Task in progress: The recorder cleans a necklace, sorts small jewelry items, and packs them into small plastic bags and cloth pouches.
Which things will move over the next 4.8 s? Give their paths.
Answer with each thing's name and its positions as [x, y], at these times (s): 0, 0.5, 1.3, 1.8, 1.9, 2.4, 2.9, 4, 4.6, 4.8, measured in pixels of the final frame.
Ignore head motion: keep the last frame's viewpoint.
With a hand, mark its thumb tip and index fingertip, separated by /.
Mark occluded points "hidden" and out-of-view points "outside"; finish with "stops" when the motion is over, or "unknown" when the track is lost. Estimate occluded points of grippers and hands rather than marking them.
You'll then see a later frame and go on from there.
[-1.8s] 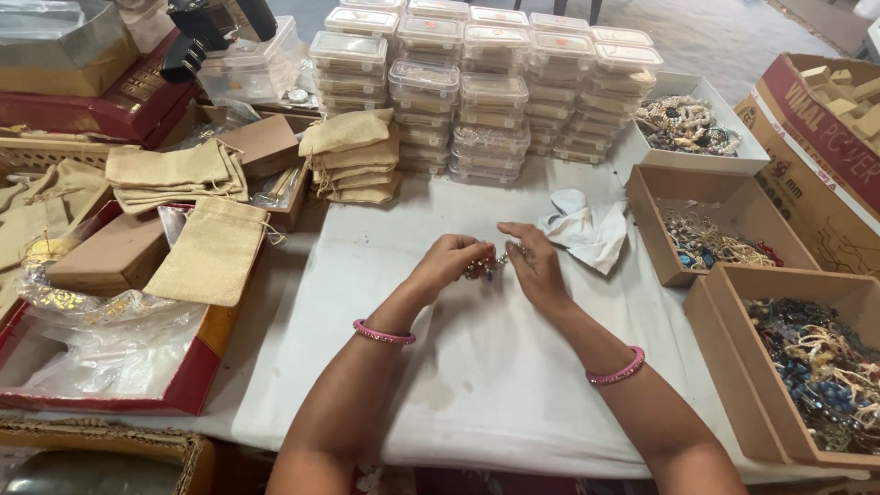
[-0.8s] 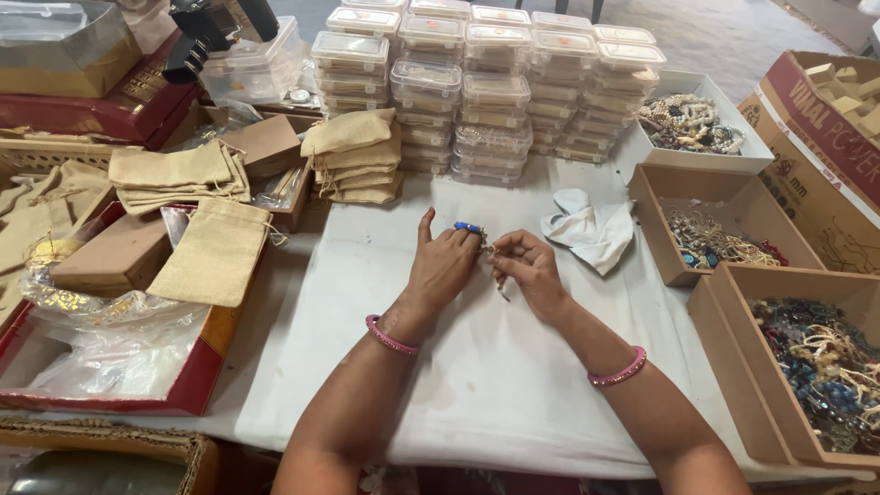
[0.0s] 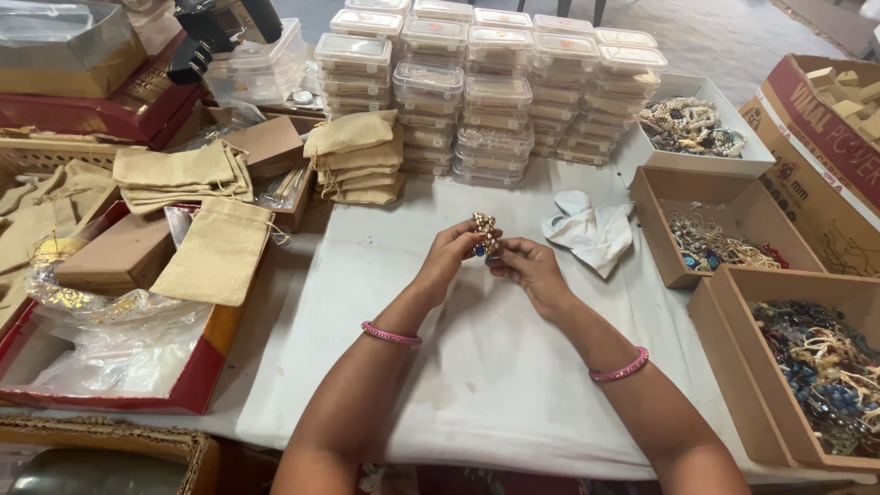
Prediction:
gold necklace with blue beads: [485, 237] [478, 229] [483, 240] [472, 233] [453, 221] [481, 258] [484, 253] [478, 228] [481, 246] [484, 258]
left hand: [477, 233]/[494, 226] [483, 245]/[488, 236] [480, 230]/[492, 234] [467, 222]/[478, 220] [450, 213]/[460, 211] [484, 240]/[494, 250] [499, 265]/[488, 266] [477, 238]/[485, 226] [485, 265]/[482, 247] [488, 272]/[484, 265]
right hand: [503, 251]/[494, 245] [505, 251]/[508, 241] [479, 274]/[474, 265] [482, 291]/[474, 288] [477, 295]/[474, 292] [508, 243]/[488, 236] [520, 233]/[524, 230] [489, 263]/[494, 254] [492, 262]/[489, 252] [491, 267]/[495, 235]

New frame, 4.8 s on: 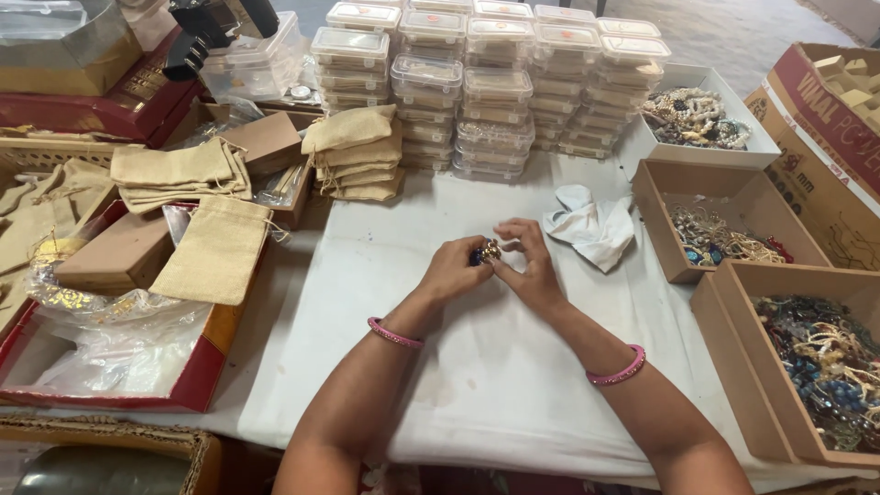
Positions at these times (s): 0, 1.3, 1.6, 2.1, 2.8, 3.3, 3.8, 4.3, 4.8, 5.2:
gold necklace with blue beads: [487, 252] [486, 260] [489, 266] [493, 268] [492, 269] [491, 277] [495, 286] stops
left hand: [490, 266]/[486, 259] [474, 252]/[479, 243] [487, 262]/[483, 247] [487, 266]/[482, 254] [483, 265]/[479, 256] [475, 246]/[467, 230] [192, 256]/[178, 252] [145, 356]/[147, 343] [117, 331]/[103, 327] [173, 410]/[179, 384]
right hand: [494, 261]/[498, 229] [506, 248]/[491, 233] [508, 255]/[492, 244] [510, 259]/[497, 244] [509, 258]/[490, 247] [509, 261]/[487, 255] [509, 267]/[486, 267] stops

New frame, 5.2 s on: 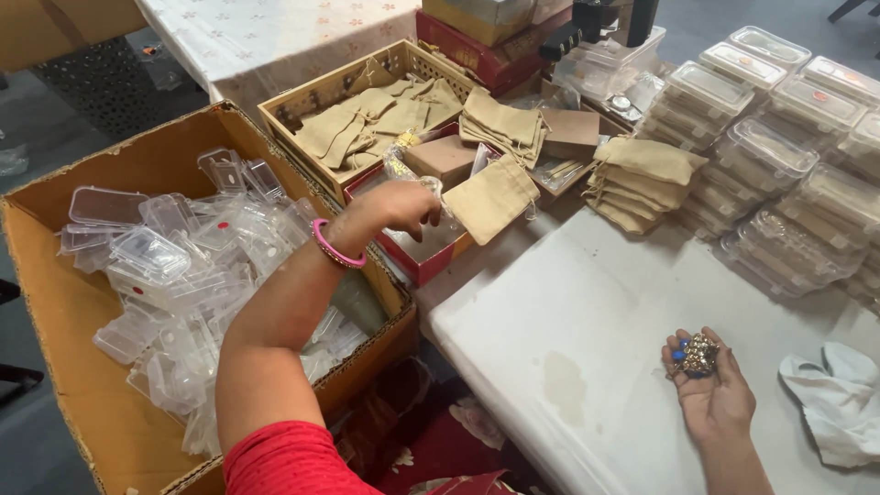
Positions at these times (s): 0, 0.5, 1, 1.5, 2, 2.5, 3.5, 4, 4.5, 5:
gold necklace with blue beads: [697, 355] [693, 356] [692, 357] [693, 357] [684, 347] [737, 371] [749, 374] [751, 375] [751, 374] [720, 365]
small clear plastic bag: hidden [433, 192] [442, 199] [445, 207] [596, 256] [664, 282] [683, 290] [668, 289] [679, 293] [682, 292]
beige drawstring cloth pouch: [491, 198] [491, 198] [493, 221] [489, 237] [463, 303] stops
left hand: [417, 243]/[428, 231] [421, 209]/[435, 211] [448, 237]/[448, 218] [425, 168]/[428, 170] [568, 218]/[571, 202] [649, 294]/[671, 254] [669, 331]/[693, 322] [676, 330]/[687, 323] [682, 340]/[686, 337] [672, 346]/[692, 334]
right hand: [730, 348]/[704, 332] [726, 349]/[700, 333] [725, 350]/[699, 333] [727, 351]/[701, 334] [715, 342]/[691, 325] [781, 373]/[762, 353] [789, 376]/[771, 354] [790, 375]/[770, 353] [792, 376]/[772, 353] [760, 362]/[733, 337]

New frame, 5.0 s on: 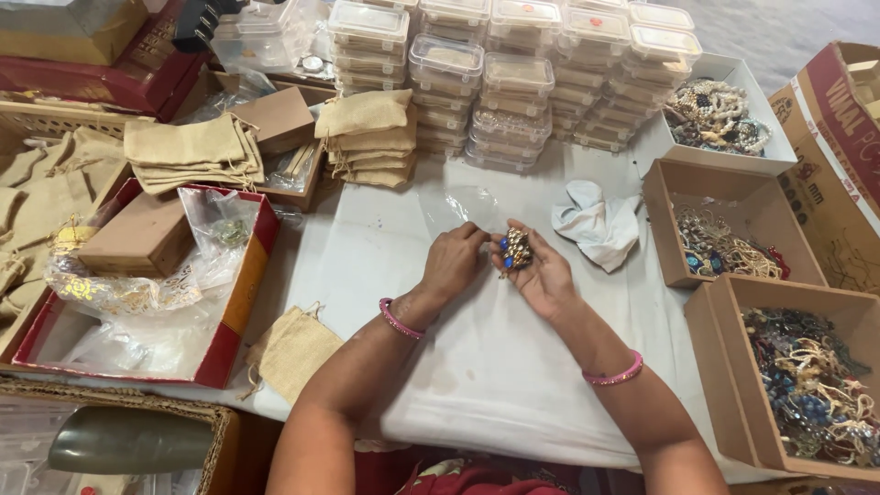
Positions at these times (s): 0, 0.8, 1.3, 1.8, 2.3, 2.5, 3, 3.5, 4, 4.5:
gold necklace with blue beads: [516, 250] [507, 240] [479, 227] [447, 211] [454, 215] [457, 212] [450, 226] [455, 236] [457, 225] [467, 250]
small clear plastic bag: [461, 210] [457, 203] [431, 208] [446, 225] [465, 229] [469, 214] [489, 216] [480, 227] [483, 234] [493, 255]
left hand: [480, 256]/[486, 238] [495, 262]/[500, 229] [459, 234]/[467, 198] [449, 214]/[451, 182] [453, 221]/[456, 195] [443, 211]/[421, 175] [454, 206]/[457, 205] [464, 219]/[466, 218] [466, 233]/[471, 210] [480, 244]/[482, 234]
right hand: [536, 231]/[511, 223] [498, 245]/[497, 228] [471, 230]/[469, 217] [451, 219]/[459, 201] [485, 201]/[481, 185] [495, 179]/[485, 167] [502, 190]/[511, 145] [476, 203]/[477, 189] [475, 198]/[473, 195] [444, 226]/[453, 203]

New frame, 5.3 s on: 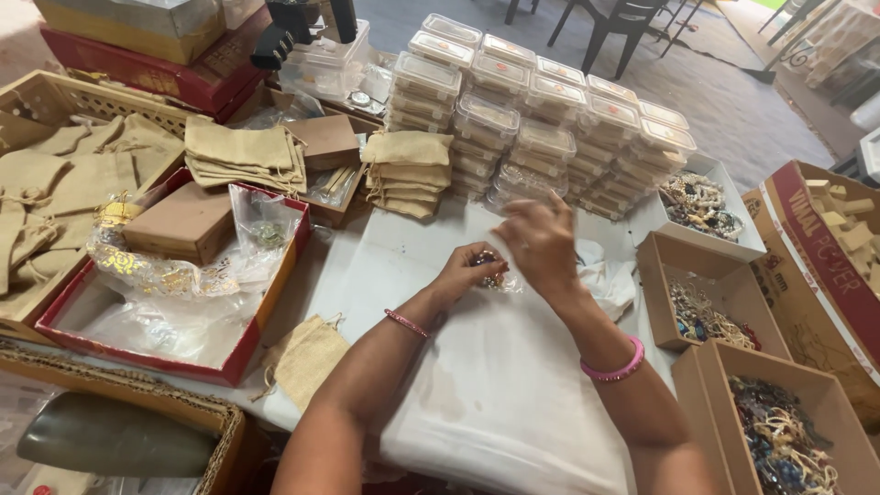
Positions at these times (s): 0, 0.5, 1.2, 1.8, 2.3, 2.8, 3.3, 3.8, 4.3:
gold necklace with blue beads: [490, 271] [477, 279] [486, 292] [509, 284] [505, 295] [488, 291] [501, 289] [486, 290] [499, 287]
small clear plastic bag: [509, 275] [508, 288] [507, 282] [525, 280] [534, 290] [521, 275] [527, 276] [511, 280] [523, 285]
left hand: [501, 264]/[502, 262] [479, 242]/[482, 236] [485, 241]/[493, 232] [479, 243]/[481, 242] [514, 298]/[521, 290] [495, 264]/[501, 251] [498, 273]/[500, 270] [492, 264]/[496, 263] [502, 293]/[510, 267]
right hand: [495, 230]/[504, 224] [541, 252]/[541, 246] [534, 276]/[533, 258] [574, 260]/[591, 243] [566, 263]/[582, 243] [551, 276]/[551, 273] [568, 261]/[566, 260] [536, 283]/[534, 274] [543, 284]/[545, 272]

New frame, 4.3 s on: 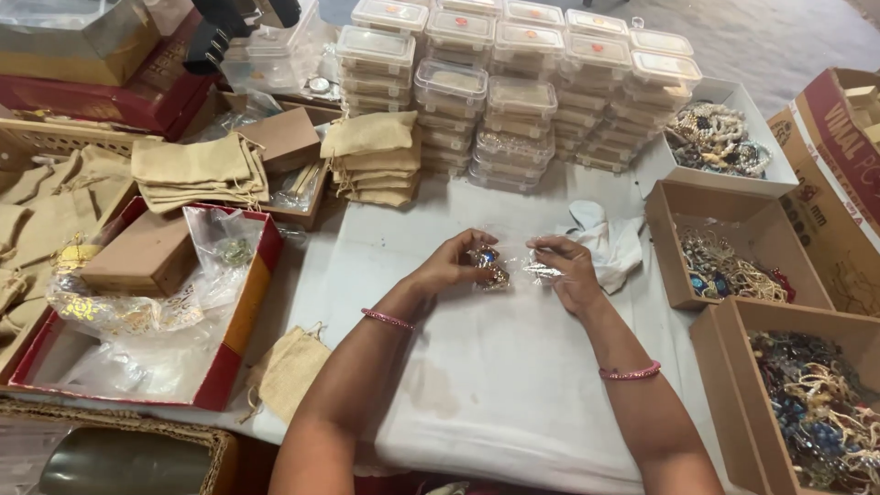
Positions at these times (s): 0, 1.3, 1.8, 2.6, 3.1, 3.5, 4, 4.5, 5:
gold necklace with blue beads: [490, 267] [496, 245] [496, 246] [499, 261] [498, 265] [503, 260] [498, 272] stops
small clear plastic bag: [514, 261] [531, 232] [528, 234] [514, 241] [509, 257] [508, 277] [502, 268] stops
left hand: [491, 274]/[497, 244] [492, 260]/[508, 246] [499, 262]/[515, 251] [508, 270]/[502, 239] [508, 274]/[503, 252] [492, 273]/[504, 259] [488, 255]/[492, 249] [503, 266]/[503, 256] [499, 263]/[502, 253]
right hand: [538, 256]/[538, 243] [519, 259]/[511, 249] [521, 262]/[513, 249] [512, 264]/[512, 242] [514, 268]/[513, 259] [515, 271]/[510, 266] [500, 287]/[497, 253] [513, 270]/[504, 259] [515, 266]/[514, 252]

